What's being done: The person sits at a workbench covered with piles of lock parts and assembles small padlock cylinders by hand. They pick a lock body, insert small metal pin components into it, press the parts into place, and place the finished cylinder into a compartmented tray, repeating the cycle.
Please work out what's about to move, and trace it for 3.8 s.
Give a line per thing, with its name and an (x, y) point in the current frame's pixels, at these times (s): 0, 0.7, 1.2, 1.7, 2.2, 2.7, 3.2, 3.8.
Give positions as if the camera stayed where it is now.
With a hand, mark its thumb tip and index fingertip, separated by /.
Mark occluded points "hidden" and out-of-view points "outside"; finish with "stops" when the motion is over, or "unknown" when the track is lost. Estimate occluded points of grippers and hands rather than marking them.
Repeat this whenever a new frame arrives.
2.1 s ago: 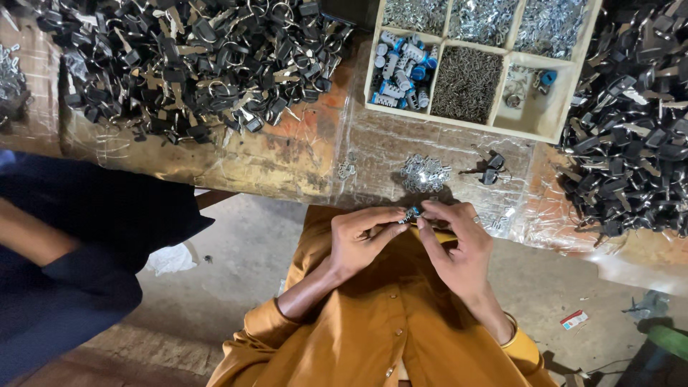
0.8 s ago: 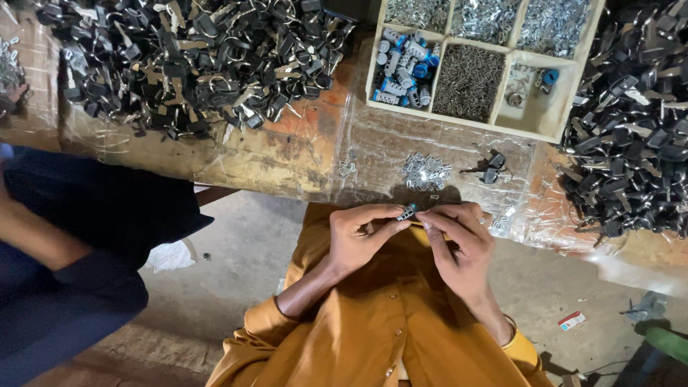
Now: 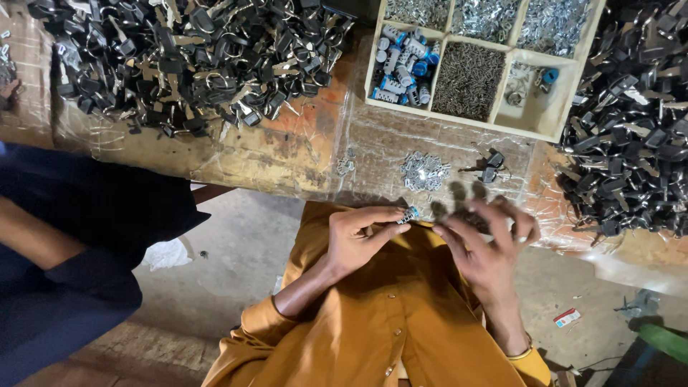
right hand: (437, 230)/(448, 217) (414, 237)/(415, 228) (415, 222)/(414, 213) (436, 233)/(434, 226) (419, 225)/(430, 217) (485, 234)/(500, 227) (470, 239)/(477, 236) (426, 223)/(445, 217)

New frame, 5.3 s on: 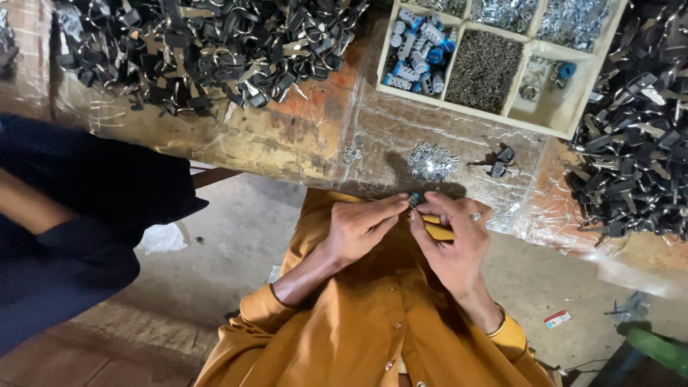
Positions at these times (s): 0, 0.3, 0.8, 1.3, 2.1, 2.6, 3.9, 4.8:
blue-capped lock cylinder: (414, 201) (394, 198) (376, 194) (357, 182) (363, 185) (359, 185) (401, 189) (411, 210)
bunch of black-headed keys: (500, 162) (500, 162) (500, 162) (500, 162) (500, 162) (500, 162) (500, 162) (501, 219)
left hand: (397, 214)/(402, 202) (384, 212)/(384, 199) (363, 206)/(365, 191) (350, 196)/(345, 184) (356, 198)/(352, 187) (353, 198)/(348, 186) (385, 207)/(393, 196) (405, 215)/(407, 203)
right hand: (414, 214)/(428, 197) (395, 211)/(398, 200) (401, 188)/(398, 170) (381, 181)/(379, 148) (384, 212)/(395, 172) (390, 211)/(394, 188) (406, 208)/(416, 188) (500, 224)/(503, 207)

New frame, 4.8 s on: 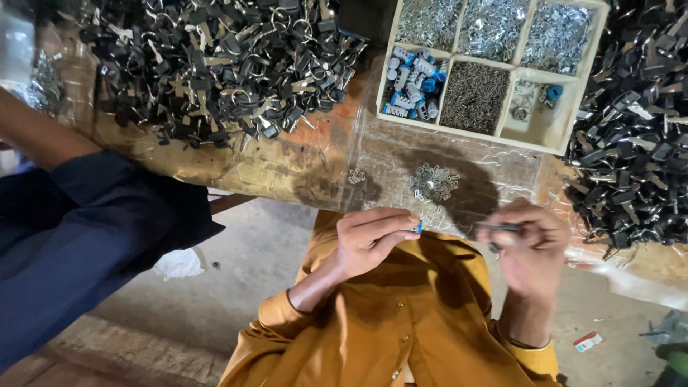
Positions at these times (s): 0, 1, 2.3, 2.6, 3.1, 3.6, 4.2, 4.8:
blue-capped lock cylinder: hidden hidden hidden hidden hidden (436, 81) (462, 100) (463, 101)
bunch of black-headed keys: hidden hidden (639, 177) (576, 178) (519, 188) (506, 176) stops
left hand: (412, 233)/(412, 221) (408, 243)/(399, 228) (446, 78)/(438, 69) (447, 74)/(431, 71) (449, 74)/(428, 73) (445, 93)/(441, 75) (449, 111)/(455, 90) (452, 116)/(456, 92)
right hand: (503, 237)/(505, 221) outside (620, 172)/(622, 171) (586, 184)/(588, 179) (511, 193)/(523, 186) (497, 148)/(502, 134) (482, 101)/(488, 93) (487, 107)/(488, 97)

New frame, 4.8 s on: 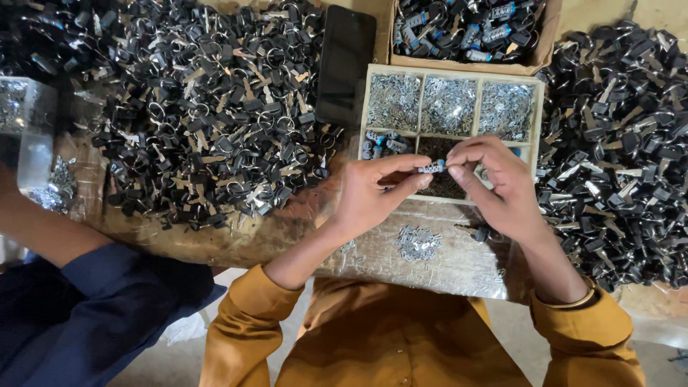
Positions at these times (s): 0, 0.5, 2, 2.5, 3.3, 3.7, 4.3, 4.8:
right hand: (454, 170)/(453, 162) (449, 177)/(451, 165) (445, 177)/(445, 167) (454, 167)/(452, 155) (444, 175)/(439, 167) (457, 167)/(458, 156) (452, 166)/(457, 161) (446, 179)/(448, 167)

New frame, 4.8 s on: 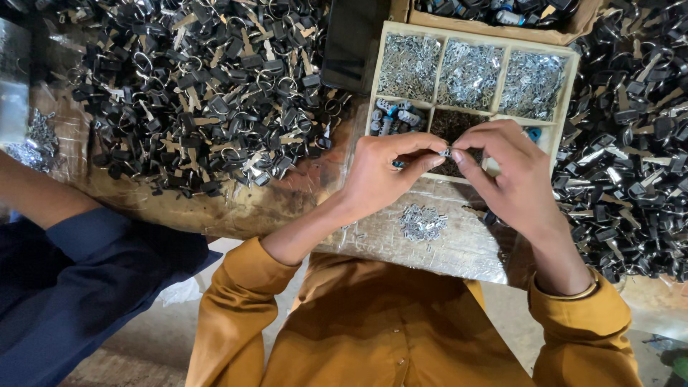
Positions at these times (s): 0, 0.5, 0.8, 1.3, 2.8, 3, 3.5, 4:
right hand: (458, 157)/(463, 144) (459, 161)/(463, 148) (469, 146)/(467, 135) (470, 145)/(476, 142) (464, 145)/(467, 144) (465, 143)/(466, 143) (465, 144)/(467, 139) (519, 191)/(519, 172)

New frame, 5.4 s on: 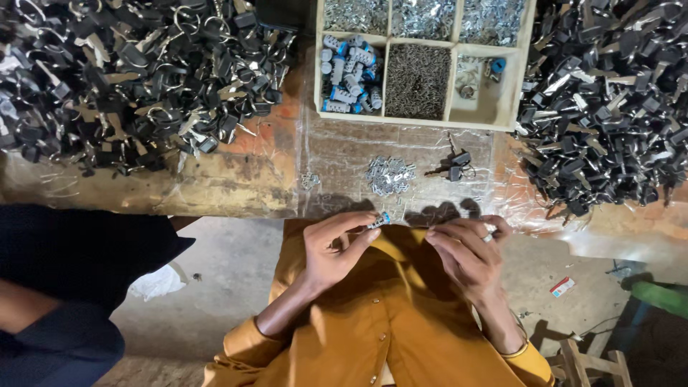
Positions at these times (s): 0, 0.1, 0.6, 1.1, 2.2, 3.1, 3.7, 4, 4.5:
blue-capped lock cylinder: (380, 220) (382, 220) (389, 217) (381, 214) (370, 210) (384, 217) (380, 210) (382, 212) (354, 214)
left hand: (372, 230)/(370, 218) (375, 230)/(372, 217) (380, 229)/(379, 216) (374, 226)/(371, 212) (364, 222)/(361, 209) (375, 229)/(374, 216) (375, 223)/(371, 207) (375, 225)/(374, 210) (343, 229)/(345, 217)
right hand: (429, 236)/(431, 233) (427, 231)/(432, 226) (400, 225)/(413, 210) (402, 228)/(404, 222) (394, 226)/(395, 216) (447, 218)/(456, 206) (414, 226)/(415, 221) (391, 221)/(405, 210) (359, 226)/(355, 216)

